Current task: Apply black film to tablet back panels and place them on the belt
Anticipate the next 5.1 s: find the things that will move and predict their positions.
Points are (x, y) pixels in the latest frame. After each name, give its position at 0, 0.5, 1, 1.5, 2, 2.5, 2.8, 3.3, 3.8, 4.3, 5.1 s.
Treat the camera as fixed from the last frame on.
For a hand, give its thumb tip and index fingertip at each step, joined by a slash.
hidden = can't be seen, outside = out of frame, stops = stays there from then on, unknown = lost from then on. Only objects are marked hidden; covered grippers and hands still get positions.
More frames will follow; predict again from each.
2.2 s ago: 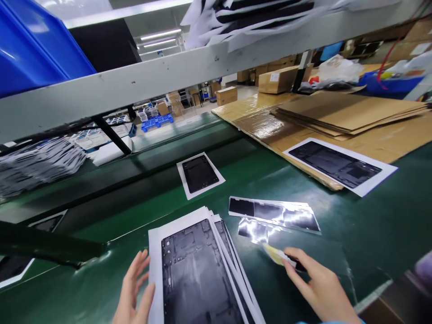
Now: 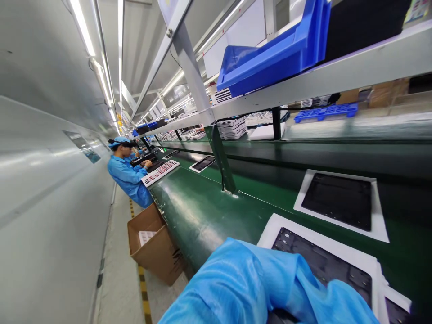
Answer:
yellow and white wiping pad: hidden hidden outside (361, 304) (413, 298) (378, 283) (370, 286) (360, 284) (357, 281) (354, 280) (351, 279)
black film piece: hidden hidden (329, 287) (326, 269) (319, 261) (317, 263) (316, 263) stops

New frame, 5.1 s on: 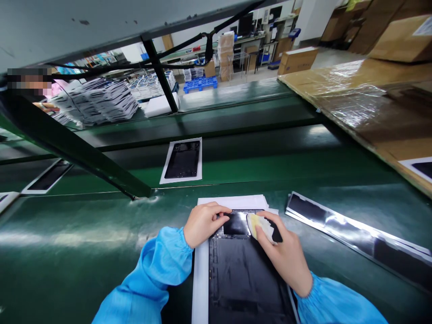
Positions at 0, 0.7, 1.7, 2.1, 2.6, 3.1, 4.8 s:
black tablet back panel on white sheet: (247, 272) (247, 272) (247, 272) (247, 272) (247, 272) (247, 259) (347, 274)
yellow and white wiping pad: (261, 227) (261, 227) (256, 229) (263, 235) (302, 251) (296, 249) (349, 252)
black film piece: (237, 224) (237, 224) (233, 222) (233, 222) (233, 222) (233, 219) (300, 195)
left hand: (225, 217)/(231, 213) (224, 229)/(226, 217) (221, 246)/(230, 228) (225, 242)/(231, 228) (239, 206)/(235, 210) (238, 208)/(237, 204) unknown
right hand: (259, 225)/(256, 217) (259, 225)/(256, 217) (262, 225)/(254, 218) (263, 235)/(257, 225) (303, 245)/(287, 234) (299, 244)/(282, 232) (363, 252)/(331, 230)

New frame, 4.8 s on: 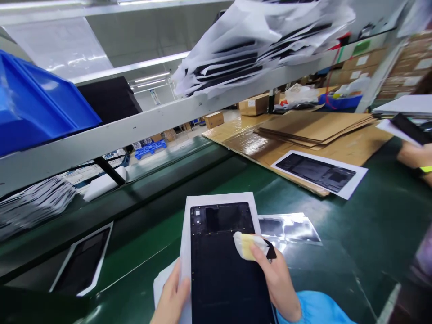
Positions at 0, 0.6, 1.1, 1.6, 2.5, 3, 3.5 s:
black tablet back panel on white sheet: (226, 265) (219, 168) (239, 173) (205, 197) stops
yellow and white wiping pad: (252, 246) (262, 241) (250, 246) (281, 239) hidden hidden hidden
black film piece: (223, 218) (214, 148) hidden hidden hidden hidden hidden
stack of glossy black film strips: (287, 228) (287, 228) (287, 228) (287, 228) (287, 228) (274, 228) (274, 230)
right hand: (251, 242)/(245, 235) (262, 241)/(255, 238) (251, 249)/(244, 243) (281, 236)/(275, 235) unknown

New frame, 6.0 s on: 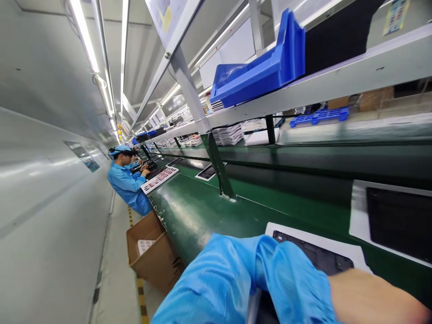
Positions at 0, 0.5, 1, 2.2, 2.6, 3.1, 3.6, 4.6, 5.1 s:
yellow and white wiping pad: hidden hidden outside (345, 265) (344, 265) (343, 267) stops
black film piece: hidden (326, 240) (312, 256) (307, 256) stops

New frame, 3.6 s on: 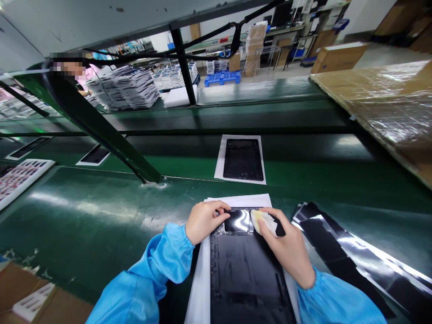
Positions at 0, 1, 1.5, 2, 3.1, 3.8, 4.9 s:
yellow and white wiping pad: (264, 222) (264, 223) (264, 223) (265, 223) (264, 222) (235, 216) (284, 225)
left hand: (225, 215)/(230, 210) (225, 216)/(230, 211) (225, 215)/(230, 211) (226, 215)/(230, 210) (228, 229)/(230, 218) (225, 245)/(230, 227) (237, 239)/(239, 224)
right hand: (262, 218)/(260, 212) (262, 219)/(260, 212) (262, 219)/(260, 213) (262, 218)/(260, 212) (261, 218)/(260, 212) (236, 214)/(231, 207) (283, 221)/(281, 213)

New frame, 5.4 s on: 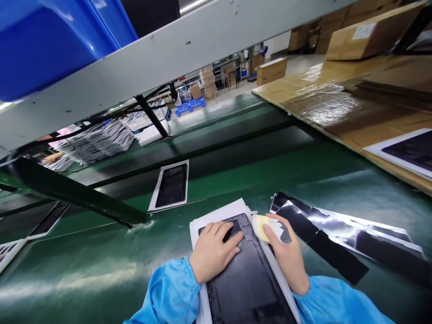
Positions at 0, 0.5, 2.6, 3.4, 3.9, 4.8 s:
black tablet back panel on white sheet: (243, 274) (243, 274) (262, 231) (243, 229) (290, 169) (306, 114)
yellow and white wiping pad: (271, 229) (270, 229) (283, 232) (272, 252) (284, 233) (272, 231)
black film piece: (229, 229) (229, 229) (258, 190) (237, 186) (322, 141) (308, 87)
left hand: (240, 245)/(241, 233) (246, 258)/(248, 248) (238, 236)/(236, 214) (219, 224)/(216, 212) (260, 164)/(267, 146) (273, 114)/(273, 111)
right hand: (264, 223)/(266, 217) (264, 224)/(265, 219) (278, 227)/(278, 230) (272, 244)/(264, 243) (289, 228)/(276, 224) (270, 231)/(267, 224)

